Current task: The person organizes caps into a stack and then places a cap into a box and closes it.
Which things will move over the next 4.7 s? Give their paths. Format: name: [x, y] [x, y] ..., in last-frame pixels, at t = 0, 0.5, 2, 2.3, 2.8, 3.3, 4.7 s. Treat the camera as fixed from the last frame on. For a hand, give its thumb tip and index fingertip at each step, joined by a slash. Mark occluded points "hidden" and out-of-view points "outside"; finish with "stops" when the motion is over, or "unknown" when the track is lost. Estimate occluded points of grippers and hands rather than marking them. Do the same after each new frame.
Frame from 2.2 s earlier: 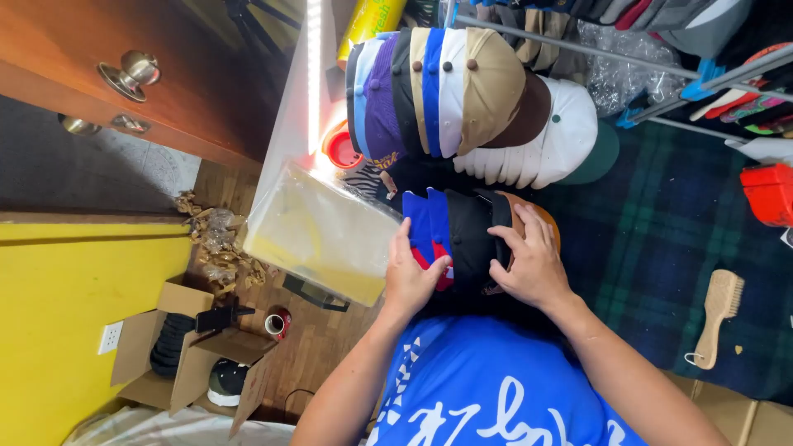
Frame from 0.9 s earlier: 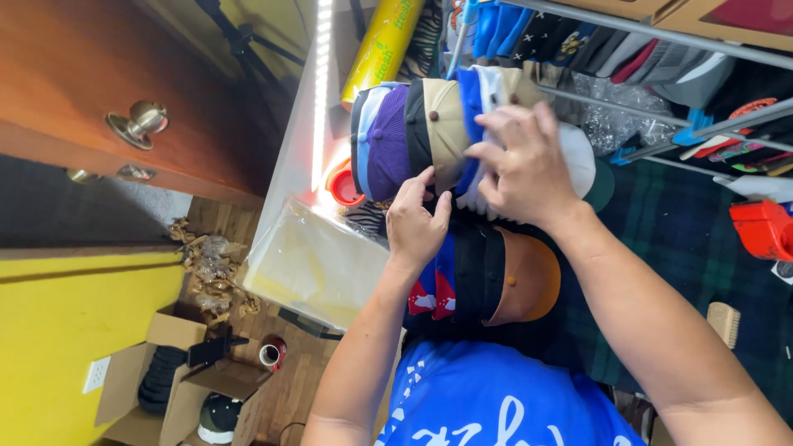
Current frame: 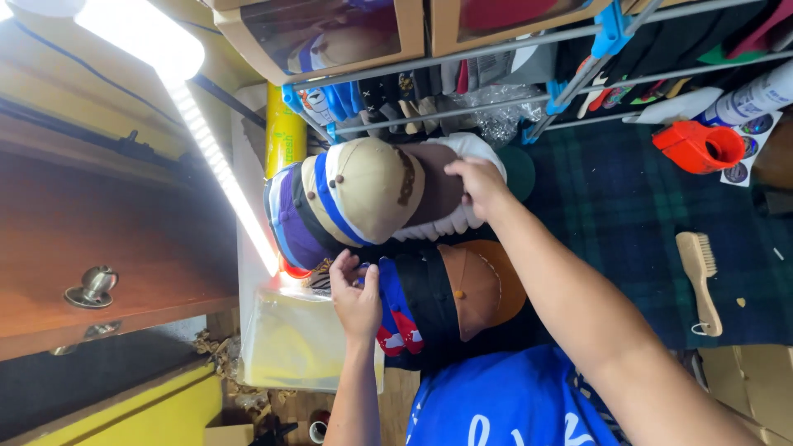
tan KRWN cap with brown brim: [394, 186] [546, 203] [579, 203] [586, 226] [533, 250] [536, 248] [442, 173]
left hand: [373, 267]/[347, 251] [512, 260]/[514, 245] [634, 273]/[607, 259] [620, 262]/[607, 240] [563, 273]/[547, 268] [475, 250]/[473, 255] [445, 277]/[438, 253]
right hand: [444, 169]/[448, 168] [539, 272]/[540, 260] [679, 275]/[708, 244] [649, 258]/[645, 235] [592, 283]/[591, 264] [590, 281]/[590, 269] [487, 195]/[488, 162]

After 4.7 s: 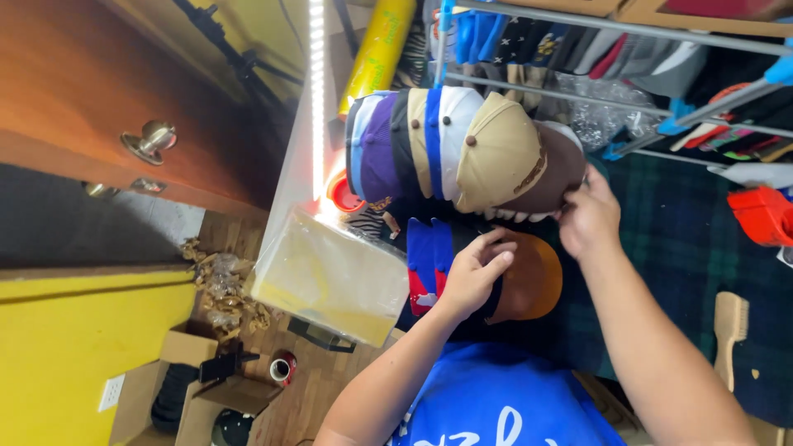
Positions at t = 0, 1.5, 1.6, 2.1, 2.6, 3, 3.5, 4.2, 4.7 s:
tan KRWN cap with brown brim: [514, 159] [495, 155] [498, 156] [560, 162] [643, 188] [561, 166] [589, 166] [579, 170] [640, 178]
tan TALENT OVER BULLSHIT cap with brown brim: [419, 139] [419, 132] [427, 131] [492, 124] [525, 106] [525, 106] [533, 125] [531, 125] [590, 128]
stack of white, blue, black and purple caps: [409, 144] [403, 148] [410, 150] [477, 151] [601, 169] [497, 156] [537, 158] [533, 154] [606, 157]
left hand: [511, 253]/[506, 229] [383, 145]/[331, 135] [398, 149]/[380, 136] [431, 150]/[387, 116] [463, 165]/[448, 138] [460, 165]/[448, 139] [442, 168]/[440, 137] [459, 178]/[449, 153] [460, 195]/[429, 170]
right hand: [563, 192]/[575, 160] [525, 160]/[534, 148] [533, 159]/[540, 147] [585, 169]/[591, 162] [604, 194]/[595, 179] [591, 179]/[589, 162] [603, 189]/[602, 170] [591, 191]/[583, 174] [608, 196]/[596, 185]

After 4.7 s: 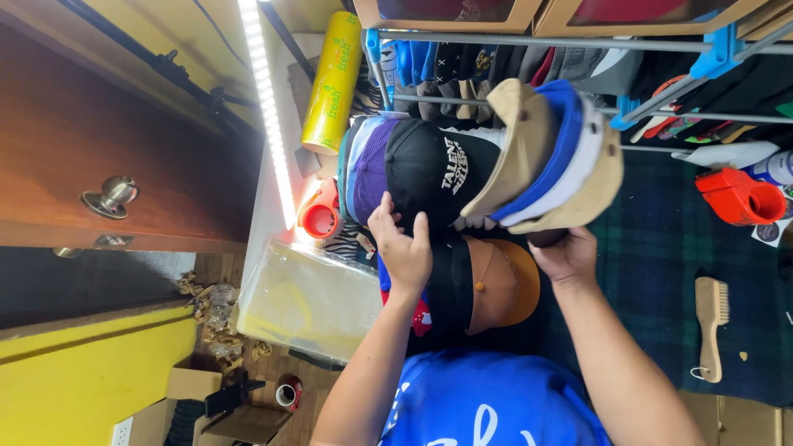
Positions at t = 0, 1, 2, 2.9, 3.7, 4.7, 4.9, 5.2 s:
tan KRWN cap with brown brim: [595, 180] [541, 170] [523, 166] [622, 165] [534, 179] outside outside outside
tan TALENT OVER BULLSHIT cap with brown brim: [514, 149] [464, 157] [422, 155] [418, 150] [420, 169] stops
stack of white, blue, black and purple caps: [560, 161] [493, 161] [454, 151] [474, 164] [421, 173] [455, 167] [461, 166] [451, 169]
left hand: [420, 216]/[386, 194] [437, 191]/[443, 182] [417, 174]/[413, 179] [432, 190]/[408, 177] [465, 232]/[460, 224] [558, 211]/[494, 184] [557, 219]/[505, 193] [614, 245]/[607, 246]
right hand: [566, 200]/[554, 190] [554, 194]/[556, 182] [554, 176]/[557, 172] [628, 185]/[617, 179] [580, 176]/[579, 173] [763, 279]/[780, 243] [771, 279]/[791, 242] [750, 291]/[772, 256]

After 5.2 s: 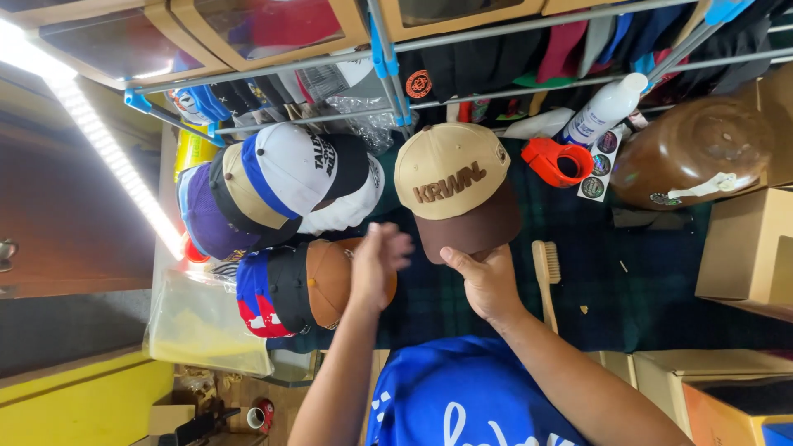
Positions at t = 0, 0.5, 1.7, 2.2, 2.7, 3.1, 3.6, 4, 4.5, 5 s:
tan KRWN cap with brown brim: [456, 190] [385, 193] [422, 182] [400, 186] [297, 170] stops
tan TALENT OVER BULLSHIT cap with brown brim: [244, 188] [244, 188] [276, 181] [245, 168] [188, 258] [306, 255] [460, 218] [484, 195] [482, 188] [466, 197]
stack of white, blue, black and purple caps: [266, 183] [266, 183] [376, 168] [350, 175] [235, 188] [224, 207] stops
left hand: [374, 225]/[395, 227] [323, 243]/[319, 233] [243, 193]/[226, 198] [183, 176]/[178, 177] [95, 266]/[100, 263] [225, 234]/[228, 234] [418, 231]/[422, 228] [445, 223]/[455, 213] [438, 221]/[448, 211] [442, 230]/[444, 225]
right hand: [442, 245]/[458, 212] [429, 188]/[433, 187] [421, 204]/[417, 195] [413, 206]/[413, 198] [325, 174]/[349, 160] [376, 228]/[342, 243] [478, 264]/[477, 262] [524, 261]/[525, 255] [520, 258]/[522, 246] [476, 285]/[509, 232]

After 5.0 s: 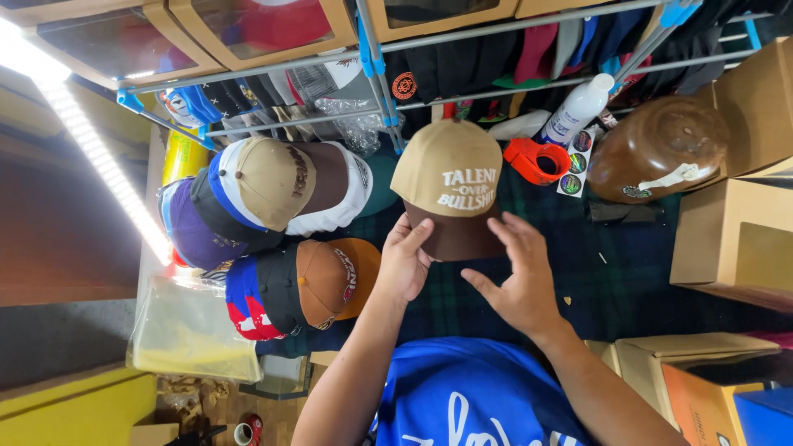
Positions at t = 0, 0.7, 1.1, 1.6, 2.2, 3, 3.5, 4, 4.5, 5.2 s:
tan KRWN cap with brown brim: [285, 181] [285, 181] [285, 181] [285, 181] [285, 181] [285, 181] [280, 175] [296, 184] [309, 188] [313, 195]
tan TALENT OVER BULLSHIT cap with brown brim: [452, 188] [446, 246] [453, 238] [451, 228] [366, 230] [326, 166] [306, 172] [317, 183] [332, 181] [333, 192]
stack of white, blue, black and purple caps: [213, 211] [213, 211] [213, 211] [213, 211] [213, 211] [207, 202] [187, 177] [210, 174] [219, 177] [239, 171]
left hand: [430, 218]/[432, 214] [450, 249]/[444, 236] [373, 192]/[373, 186] [477, 264]/[478, 237] [370, 269]/[371, 250] [170, 230]/[165, 226] [175, 194]/[171, 177] [189, 182]/[186, 181] [187, 181]/[184, 182] [177, 191]/[173, 186]
right hand: [464, 270]/[493, 217] [485, 269]/[484, 249] [503, 262]/[505, 247] [495, 264]/[494, 244] [431, 255]/[413, 235] [335, 157]/[349, 151] [319, 170]/[319, 158] [328, 182]/[326, 161] [350, 177]/[347, 158] [326, 195]/[316, 175]

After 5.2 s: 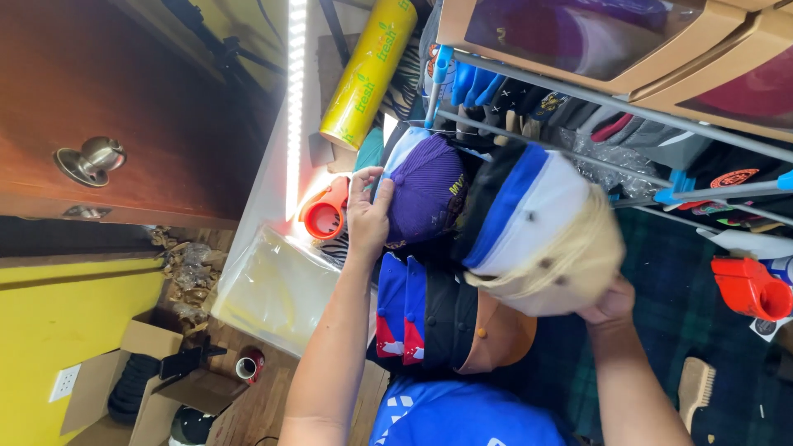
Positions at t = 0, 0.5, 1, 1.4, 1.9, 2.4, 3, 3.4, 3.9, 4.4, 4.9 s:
tan KRWN cap with brown brim: [545, 254] [521, 232] [486, 232] [480, 236] [597, 300] [458, 252] [473, 233] [489, 190] [486, 195] [478, 189] [488, 191]
tan TALENT OVER BULLSHIT cap with brown brim: [580, 266] [550, 243] [523, 248] [519, 250] [626, 305] [512, 248] [515, 243] [536, 206] [522, 210] [513, 205] [526, 205]
stack of white, blue, black and purple caps: [511, 213] [482, 198] [454, 203] [446, 206] [565, 244] [412, 231] [433, 215] [451, 179] [443, 184] [433, 180] [434, 184]
left hand: [383, 178]/[376, 168] [413, 193]/[392, 177] [412, 201]/[422, 185] [410, 192]/[388, 166] [541, 294]/[518, 208] [403, 258]/[381, 227] [430, 229]/[404, 212] [446, 178]/[422, 155] [443, 190]/[418, 158] [433, 200]/[410, 164] [427, 341]/[406, 318]
right hand: [566, 264]/[559, 231] [567, 258]/[552, 227] [556, 262]/[540, 234] [571, 261]/[544, 231] [614, 264]/[578, 230] [574, 236]/[540, 206] [562, 233]/[543, 223] [587, 200]/[568, 196] [556, 181]/[555, 181] [561, 193]/[564, 179] [498, 336]/[512, 309]

